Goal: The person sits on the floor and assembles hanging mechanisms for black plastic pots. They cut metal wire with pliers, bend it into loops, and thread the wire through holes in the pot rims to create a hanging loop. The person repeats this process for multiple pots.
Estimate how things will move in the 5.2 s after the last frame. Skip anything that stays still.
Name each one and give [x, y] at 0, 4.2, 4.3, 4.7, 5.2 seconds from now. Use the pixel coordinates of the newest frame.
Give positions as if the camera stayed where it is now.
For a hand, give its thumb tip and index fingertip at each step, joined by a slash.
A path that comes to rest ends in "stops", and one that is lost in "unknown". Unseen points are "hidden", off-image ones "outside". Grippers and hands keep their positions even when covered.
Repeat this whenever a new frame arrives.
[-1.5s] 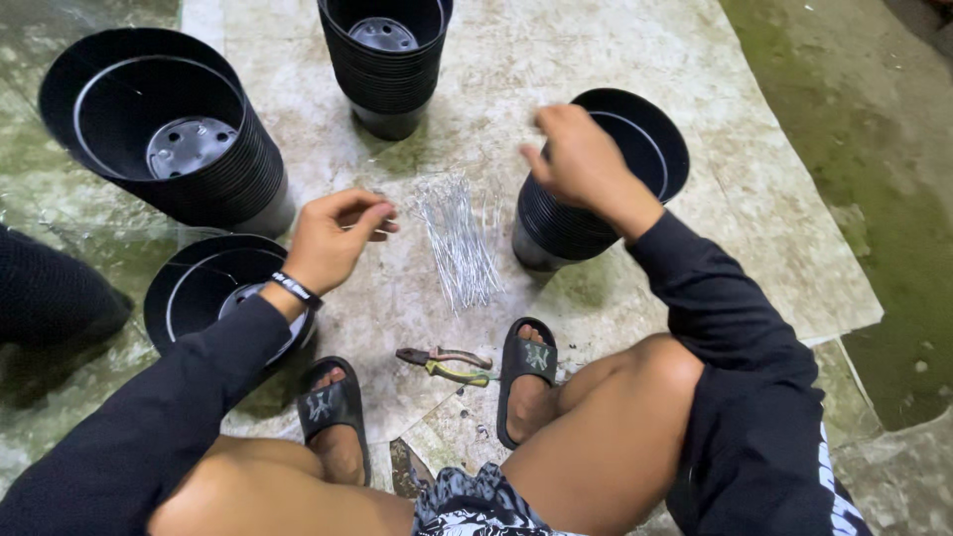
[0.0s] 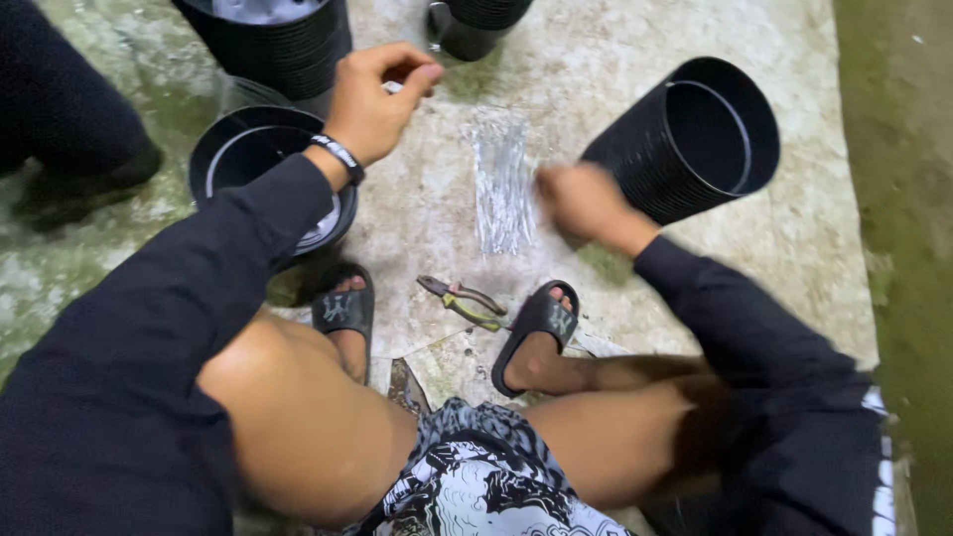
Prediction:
black plastic pot: [718, 128] [497, 199] stops
three-strand metal wire hanger: hidden outside outside outside [515, 5]
right hand: [544, 199]/[539, 191] [625, 162]/[622, 165] [633, 155]/[630, 158] [623, 163]/[619, 169] [616, 143]/[605, 152]

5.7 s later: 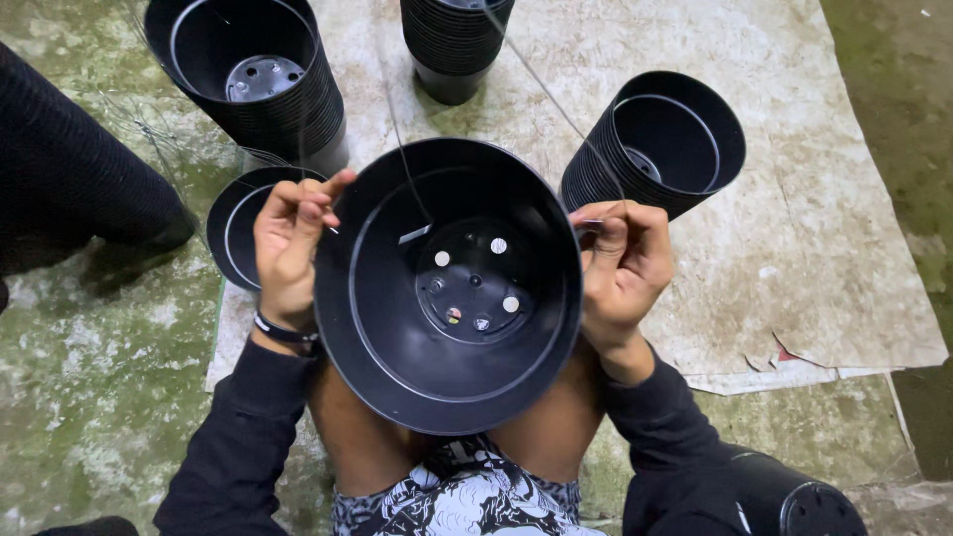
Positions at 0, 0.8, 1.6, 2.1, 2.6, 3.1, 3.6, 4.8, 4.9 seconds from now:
black plastic pot: [450, 283] [422, 320] [424, 315] [440, 279] [456, 252] [448, 257] [449, 248] [461, 254] [461, 253]
three-strand metal wire hanger: [410, 97] [236, 180] [259, 172] [339, 73] [470, 62] [449, 55] [458, 42] [615, 112] [597, 102]
left hand: [318, 204]/[325, 207] [318, 211]/[325, 211] [326, 208]/[335, 211] [348, 181]/[359, 180] [381, 178]/[383, 181] [364, 191]/[369, 199] [375, 177]/[385, 186] [403, 259]/[393, 258] [400, 260]/[390, 262]
right hand: [611, 216]/[609, 214] [533, 315]/[532, 317] [534, 294]/[539, 297] [560, 222]/[555, 224] [574, 196]/[565, 184] [570, 201]/[553, 182] [548, 204]/[546, 173] [567, 186]/[571, 184] [564, 182]/[567, 180]

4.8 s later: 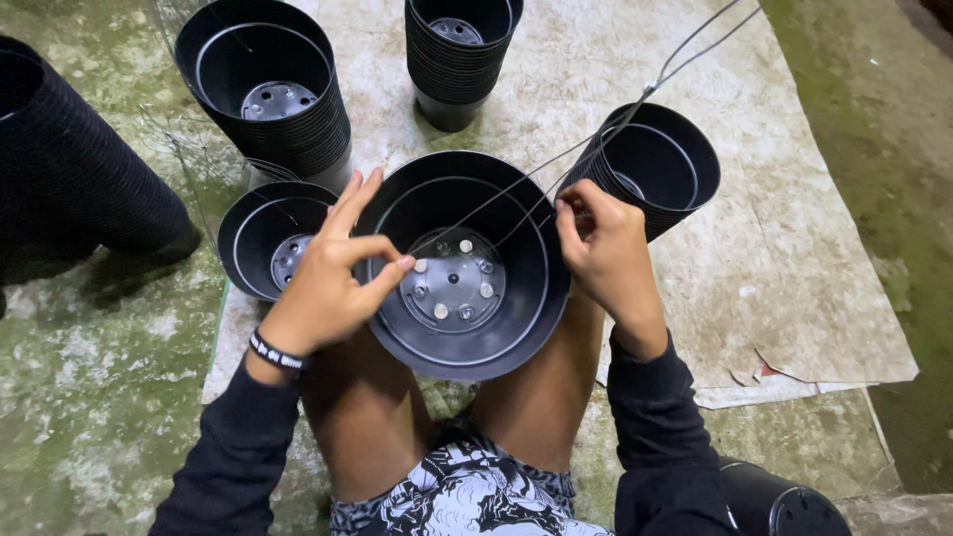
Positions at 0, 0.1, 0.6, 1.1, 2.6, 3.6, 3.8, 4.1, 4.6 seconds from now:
three-strand metal wire hanger: [603, 137] [587, 128] [511, 97] [476, 97] [491, 95] [432, 77] [443, 69] [445, 75] [442, 80]
left hand: [407, 269]/[396, 268] [404, 269]/[394, 272] [408, 239]/[414, 238] [405, 225]/[428, 225] [370, 223]/[381, 209] [409, 199]/[409, 190] [431, 202]/[429, 194] stops
right hand: [560, 203]/[564, 202] [557, 200]/[560, 198] [533, 224]/[554, 195] [529, 216]/[543, 197] [459, 301]/[483, 258] [529, 262]/[534, 241] [545, 270]/[550, 254] [544, 273]/[548, 258] [537, 275]/[544, 254]

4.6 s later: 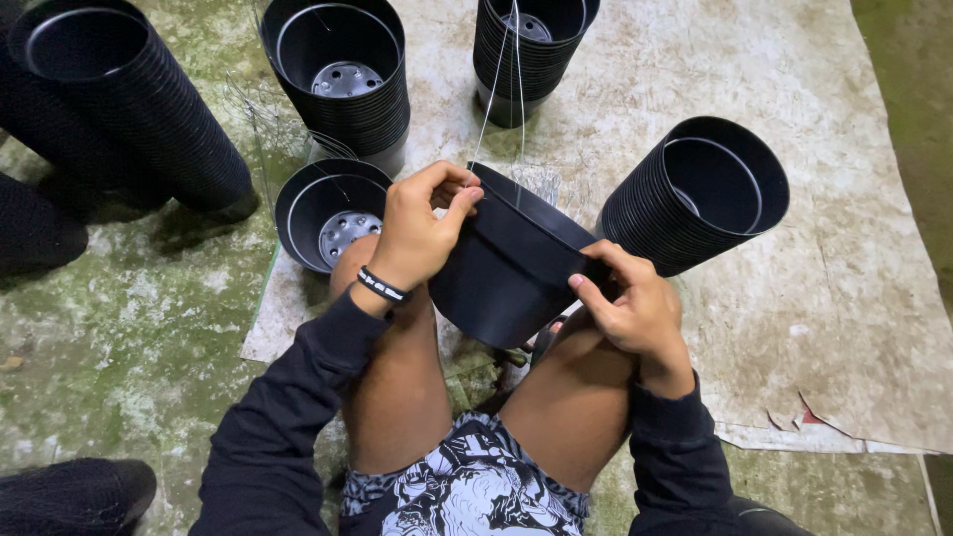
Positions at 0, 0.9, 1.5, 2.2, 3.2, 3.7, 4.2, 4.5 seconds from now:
three-strand metal wire hanger: [506, 74] [452, 116] [440, 111] [447, 123] [408, 113] [407, 108] [398, 108] [458, 111]
left hand: [477, 189]/[474, 184] [477, 253]/[467, 240] [474, 253]/[467, 235] [477, 263]/[469, 241] [476, 299]/[471, 284] [489, 295]/[481, 284] [492, 298]/[492, 280] [510, 302]/[499, 293]
right hand: [574, 281]/[584, 261] [581, 277]/[582, 259] [499, 286]/[507, 262] [500, 291]/[508, 267] [500, 323]/[502, 307] [508, 321]/[513, 299] [498, 271]/[504, 263] [524, 262]/[533, 262]

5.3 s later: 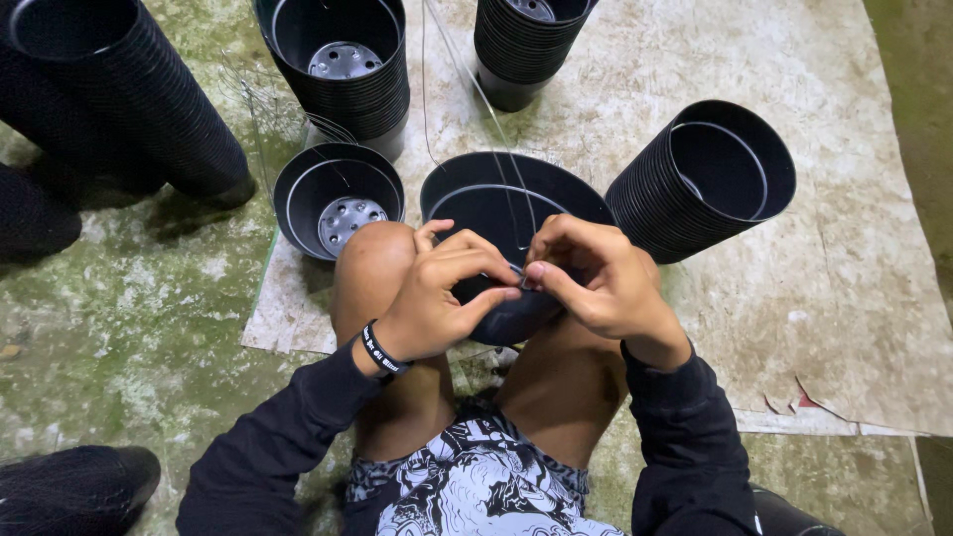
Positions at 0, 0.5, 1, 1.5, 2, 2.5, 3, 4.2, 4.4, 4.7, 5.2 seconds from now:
black plastic pot: [514, 241] [512, 241] [515, 243] [517, 247] [548, 154] [592, 96] [600, 83] [587, 66] [590, 65] [536, 136] [584, 155]
three-strand metal wire hanger: [474, 89] [482, 96] [461, 100] [439, 99] [514, 40] [533, 19] [510, 35] [472, 33] [483, 28] [540, 32] [536, 18]
left hand: [512, 296]/[510, 287] [502, 296]/[515, 293] [497, 296]/[503, 278] [512, 288]/[516, 275] [540, 154]/[532, 150] [530, 105]/[524, 104] [522, 110]/[513, 100] [509, 111]/[496, 112] [514, 100]/[502, 101] [485, 72]/[485, 66] [499, 85]/[510, 91]
right hand: [534, 272]/[536, 259] [525, 256]/[529, 251] [518, 265]/[522, 252] [557, 315]/[547, 280] [569, 208]/[575, 187] [550, 164]/[563, 164] [556, 157]/[555, 157] [534, 157]/[540, 158] [536, 147]/[539, 149] [576, 150]/[581, 140] [710, 117]/[686, 135]

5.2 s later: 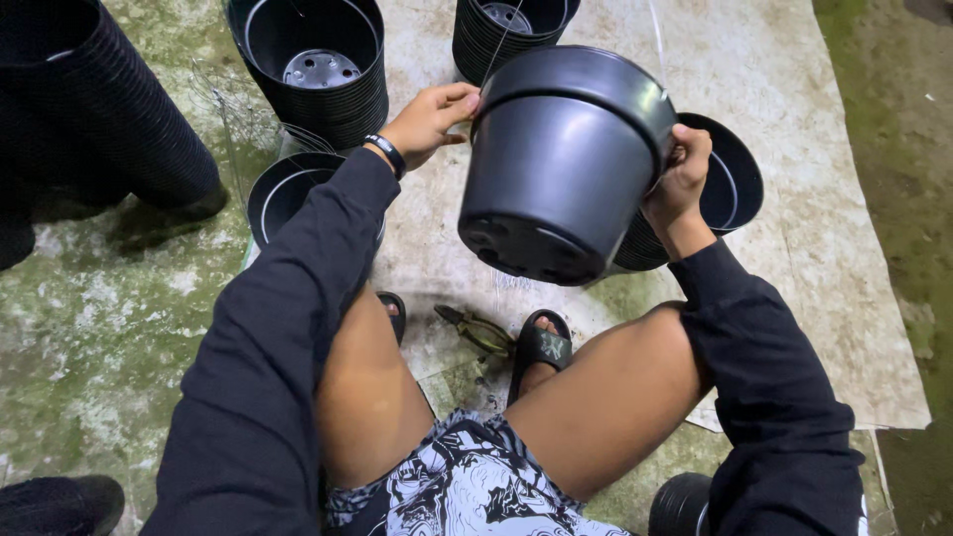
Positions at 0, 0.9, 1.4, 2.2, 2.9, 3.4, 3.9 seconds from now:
black plastic pot: [563, 164] [521, 232] [519, 242] [503, 249] [500, 249] [501, 253] [510, 247]
three-strand metal wire hanger: [514, 30] [581, 90] [609, 91] [587, 104] [576, 114] [582, 125] [572, 124]
left hand: [478, 95]/[488, 101] [533, 194]/[527, 178] [530, 228]/[524, 211] [527, 244]/[522, 242] [510, 251]/[520, 236] [516, 261]/[527, 251] [515, 271]/[520, 260]
right hand: [682, 128]/[660, 146] [550, 154]/[550, 148] [545, 195]/[546, 187] [543, 216]/[545, 222] [529, 213]/[530, 218] [536, 245]/[546, 237] [564, 291]/[576, 275]

